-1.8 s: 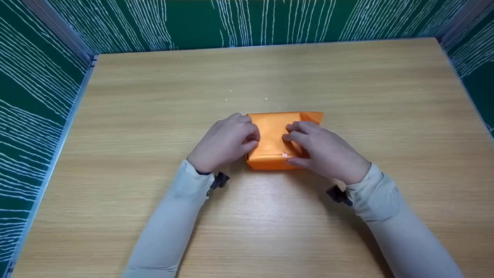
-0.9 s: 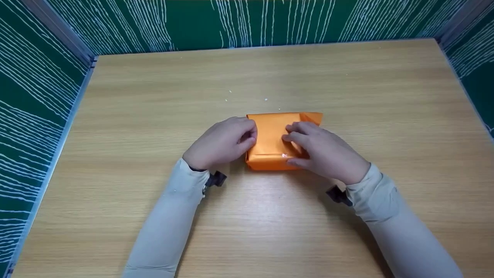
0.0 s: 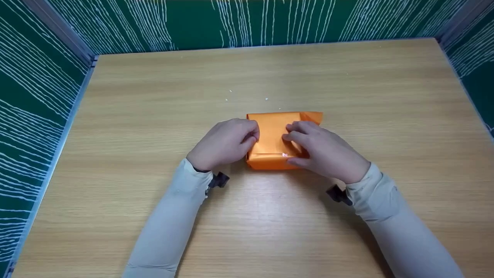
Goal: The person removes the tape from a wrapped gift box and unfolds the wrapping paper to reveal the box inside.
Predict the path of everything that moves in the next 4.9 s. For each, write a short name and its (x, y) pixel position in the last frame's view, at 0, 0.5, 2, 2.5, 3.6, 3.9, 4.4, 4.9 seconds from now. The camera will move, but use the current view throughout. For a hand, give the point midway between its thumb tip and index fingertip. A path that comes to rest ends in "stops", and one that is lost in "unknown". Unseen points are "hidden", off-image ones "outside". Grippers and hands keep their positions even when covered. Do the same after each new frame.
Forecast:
left hand: (265, 138) (270, 140) (264, 134) (264, 136) (252, 136) (248, 141) (246, 134) (286, 143)

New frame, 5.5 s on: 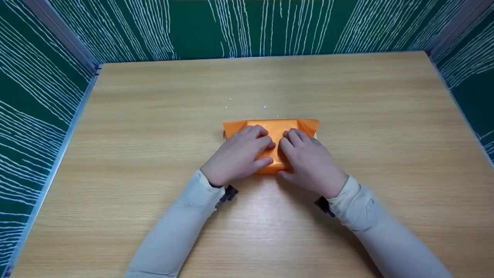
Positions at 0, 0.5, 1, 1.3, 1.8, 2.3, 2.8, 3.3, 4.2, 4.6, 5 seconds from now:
right hand: (290, 159) (291, 157) (293, 165) (295, 166) (294, 165) (298, 161) (292, 159) (296, 162) (293, 161) (294, 160) (306, 157)

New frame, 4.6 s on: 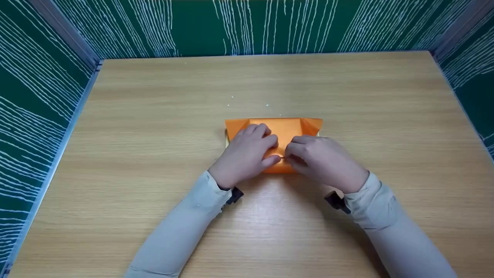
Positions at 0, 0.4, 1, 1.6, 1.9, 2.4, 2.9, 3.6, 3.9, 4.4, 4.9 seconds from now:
orange wrapping paper: (275, 145) (275, 145) (275, 145) (275, 145) (275, 144) (276, 144) (277, 138) (276, 134) (275, 134) (274, 141) (274, 144)
left hand: (287, 151) (287, 150) (287, 150) (287, 146) (282, 142) (280, 141) (281, 139) (276, 131) (252, 111) (254, 134) (253, 135)
right hand: (297, 160) (310, 156) (315, 153) (315, 149) (312, 151) (309, 139) (310, 117) (310, 116) (311, 118) (314, 123) (311, 151)

